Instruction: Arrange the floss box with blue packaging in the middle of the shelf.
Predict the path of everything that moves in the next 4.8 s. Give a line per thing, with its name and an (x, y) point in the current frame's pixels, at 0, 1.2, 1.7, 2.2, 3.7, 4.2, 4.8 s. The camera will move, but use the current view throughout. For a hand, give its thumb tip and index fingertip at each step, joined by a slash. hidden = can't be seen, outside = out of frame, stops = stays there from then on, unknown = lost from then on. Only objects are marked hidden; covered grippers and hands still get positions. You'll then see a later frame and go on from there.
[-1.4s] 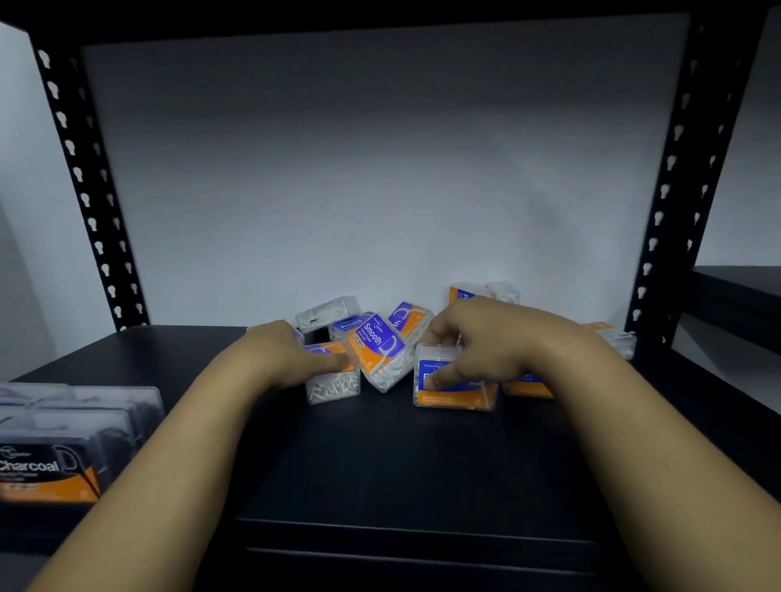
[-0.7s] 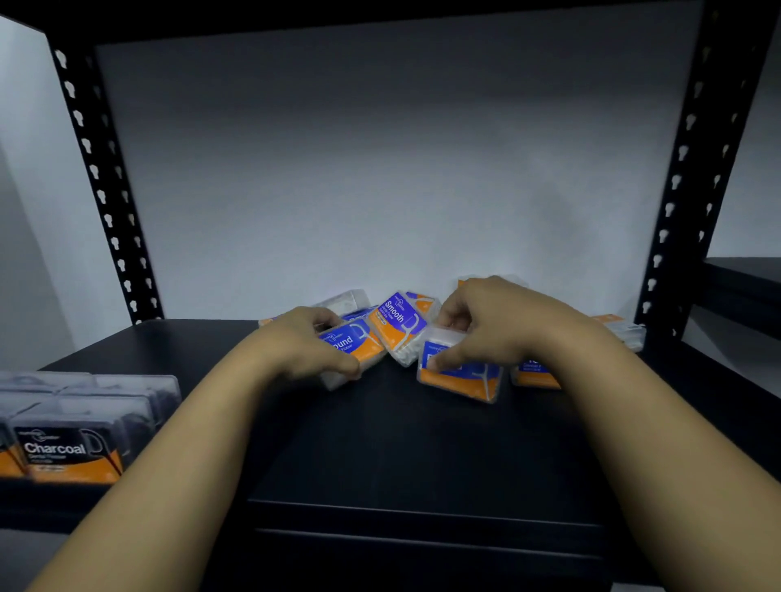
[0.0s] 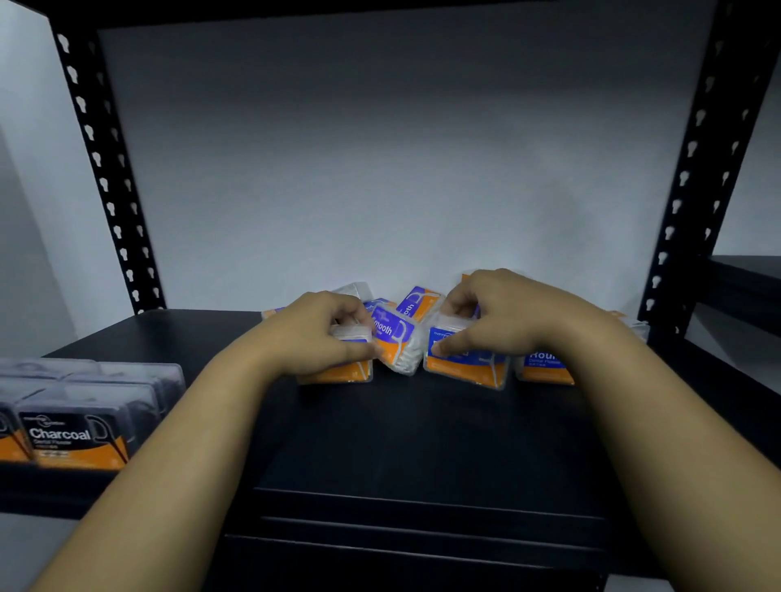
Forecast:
blue Round floss box: (336, 356) (283, 404) (279, 412) (284, 410) (245, 433) stops
blue Round floss box: (466, 354) (357, 407) (333, 418) (334, 423) (345, 429) stops
blue Round floss box: (548, 364) (548, 364) (548, 364) (548, 364) (548, 364) (566, 357) (489, 369)
left hand: (378, 349)/(371, 333) (269, 433)/(283, 405) (241, 424)/(274, 394) (243, 425)/(278, 389) (450, 325)/(432, 310) (564, 367)/(548, 323) (475, 377)/(466, 344)
right hand: (431, 348)/(440, 330) (318, 407)/(317, 388) (288, 415)/(284, 379) (291, 421)/(285, 390) (534, 312)/(535, 291) (568, 320)/(570, 321) (509, 291)/(509, 274)

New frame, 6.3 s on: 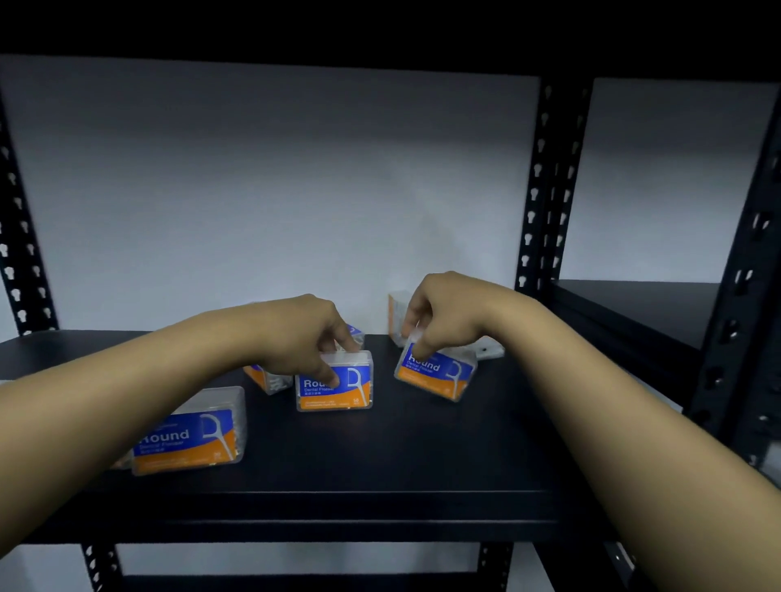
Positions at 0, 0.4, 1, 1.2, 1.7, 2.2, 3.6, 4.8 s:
blue Round floss box: (334, 381) (334, 380) (336, 372) (312, 349) (197, 333) (151, 368) hidden (143, 378)
blue Round floss box: (436, 369) (447, 379) (439, 376) (416, 360) (331, 370) (312, 411) (315, 425) (326, 422)
left hand: (338, 381)/(357, 347) (352, 382)/(372, 342) (362, 371)/(383, 336) (343, 343)/(365, 300) (226, 328)/(261, 278) (178, 367)/(227, 332) (138, 434)/(170, 398) (128, 381)/(161, 362)
right hand: (414, 352)/(408, 336) (420, 390)/(404, 355) (402, 380)/(394, 350) (381, 364)/(374, 331) (282, 382)/(288, 347) (249, 428)/(260, 393) (246, 439)/(244, 402) (143, 403)/(180, 391)

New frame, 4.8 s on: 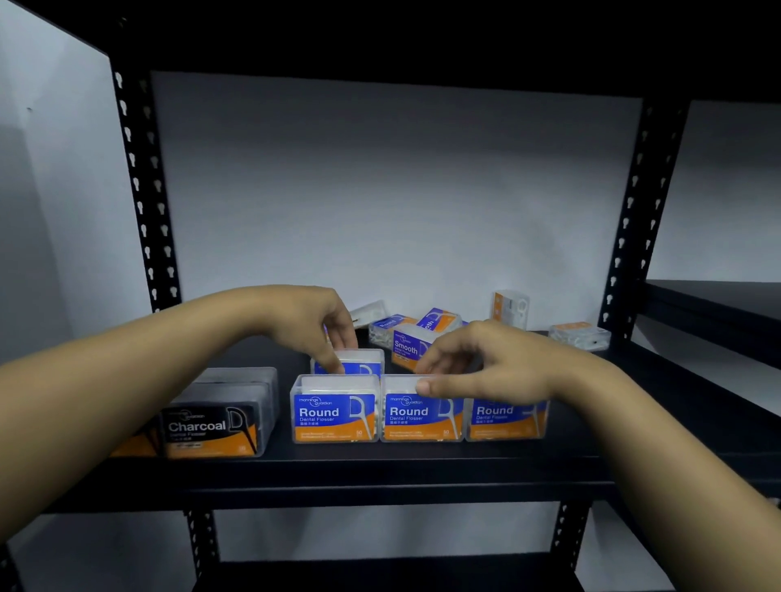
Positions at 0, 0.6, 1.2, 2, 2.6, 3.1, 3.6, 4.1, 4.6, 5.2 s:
blue Round floss box: (390, 330) (390, 330) (390, 330) (390, 330) (390, 330) (390, 330) (392, 327) (392, 328) (392, 323) (445, 278)
purple Smooth floss box: (367, 314) (367, 314) (367, 314) (358, 316) (349, 326) stops
purple Smooth floss box: (510, 310) (510, 310) (510, 310) (510, 310) (510, 310) (510, 310) (510, 310) (510, 310) (494, 308) (525, 300)
left hand: (340, 369)/(355, 353) (345, 290)/(339, 284) (368, 300)/(351, 300) (368, 324)/(349, 311) (349, 325)/(354, 312) (384, 316)/(374, 311) (414, 322)/(385, 320) (414, 328)/(388, 317) (412, 325)/(390, 311) (459, 289)/(446, 262)
right hand: (419, 383)/(415, 375) (412, 307)/(412, 297) (403, 306)/(410, 296) (390, 324)/(407, 315) (398, 324)/(384, 317) (414, 304)/(405, 300) (480, 290)/(478, 289) (540, 302)/(540, 307) (508, 302)/(502, 304) (572, 332)/(553, 329)

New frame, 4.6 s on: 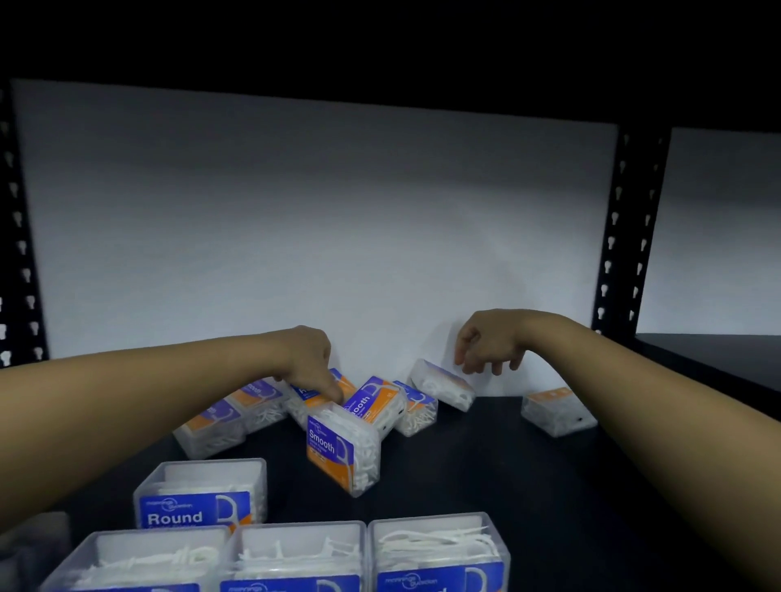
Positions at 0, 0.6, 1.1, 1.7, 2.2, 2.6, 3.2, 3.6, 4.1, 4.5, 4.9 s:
blue Round floss box: (318, 395) (381, 340) (459, 399) (460, 435) (463, 418) (378, 331) (300, 352) (316, 364) (313, 361) (305, 377) (338, 437)
blue Round floss box: (414, 409) (414, 409) (414, 409) (414, 409) (414, 409) (414, 409) (414, 409) (408, 407) (397, 369) (410, 359) (442, 423)
purple Smooth floss box: (442, 385) (456, 398) stops
purple Smooth floss box: (559, 410) (561, 410) (545, 394) (537, 414) (535, 416) (528, 423) stops
left hand: (342, 400)/(320, 378) (399, 355)/(386, 318) (471, 421)/(471, 369) (475, 478)/(481, 403) (471, 431)/(465, 396) (390, 335)/(380, 315) (312, 358)/(301, 336) (329, 369)/(319, 345) (327, 364)/(321, 341) (313, 381)/(321, 350) (350, 453)/(362, 410)
right hand: (468, 367)/(462, 367) (550, 407)/(527, 399) (531, 410)/(502, 391) (522, 392)/(520, 379) (501, 389)/(495, 362) (435, 368)/(430, 345) (422, 398)/(393, 369) (397, 415)/(418, 399) (397, 401)/(407, 368) (383, 393)/(394, 352) (413, 447)/(410, 412)

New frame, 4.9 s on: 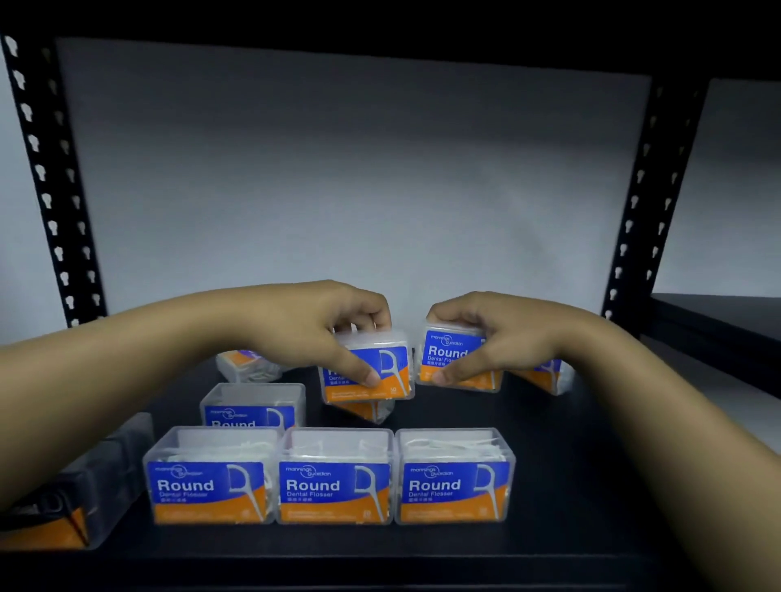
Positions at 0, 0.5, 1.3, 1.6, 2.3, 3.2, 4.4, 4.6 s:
blue Round floss box: (214, 476) (214, 476) (214, 476) (214, 476) (214, 476) (214, 476) (243, 467) (246, 468)
blue Round floss box: (367, 367) (350, 407) (350, 409) (341, 417) stops
blue Round floss box: (460, 358) (440, 404) (439, 409) (440, 419) stops
left hand: (379, 377)/(389, 343) (363, 423)/(372, 387) (314, 419)/(342, 383) (326, 381)/(336, 371) (326, 372)/(319, 393) (330, 398)/(320, 423) (296, 367)/(304, 377) (297, 365)/(308, 370)
right hand: (433, 377)/(431, 349) (425, 416)/(411, 403) (402, 409)/(394, 406) (396, 365)/(388, 372) (358, 390)/(368, 399) (321, 416)/(353, 416) (349, 395)/(364, 404) (351, 392)/(363, 398)

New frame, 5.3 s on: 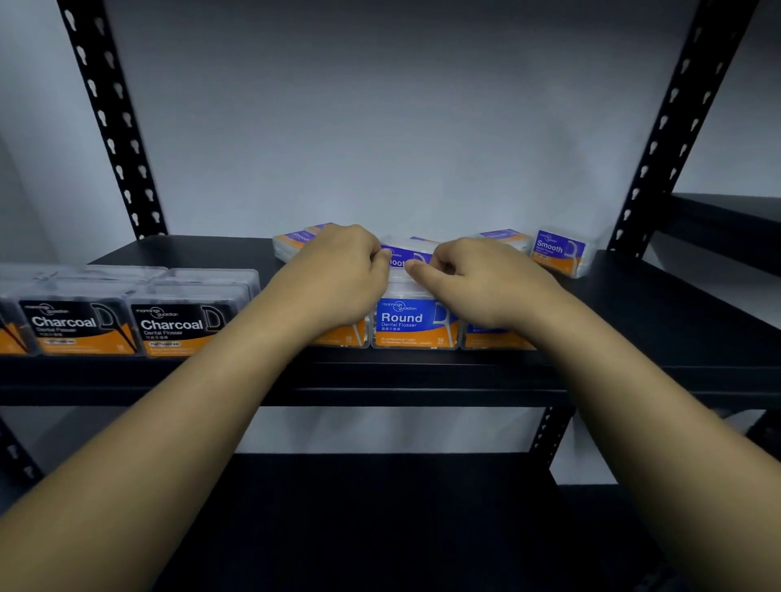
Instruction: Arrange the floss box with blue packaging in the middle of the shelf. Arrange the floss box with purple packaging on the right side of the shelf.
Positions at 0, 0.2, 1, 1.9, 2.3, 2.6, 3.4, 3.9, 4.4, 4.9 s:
blue Round floss box: (336, 323) (335, 324) (331, 334) (326, 332) (315, 325) stops
purple Smooth floss box: (406, 255) (406, 255) (406, 255) (406, 255) (406, 255) (406, 255) (374, 267) (360, 268) (386, 248) (461, 216)
purple Smooth floss box: (426, 240) (426, 240) (426, 240) (426, 240) (426, 240) (426, 240) (426, 254) (429, 255) (476, 227) (592, 219)
left hand: (397, 247)/(381, 269) (405, 254)/(386, 277) (392, 260)/(382, 274) (392, 249)/(377, 273) (386, 208)/(370, 221) (384, 231)/(369, 236) (380, 251)/(372, 235) (380, 274)/(371, 250) (419, 254)/(415, 233) (510, 223)/(517, 195)
right hand: (405, 259)/(435, 287) (400, 259)/(436, 287) (409, 263)/(430, 289) (424, 225)/(438, 257) (456, 218)/(473, 231) (463, 238)/(478, 247) (430, 238)/(419, 227) (423, 255)/(402, 248) (457, 251)/(451, 225) (568, 233)/(547, 209)

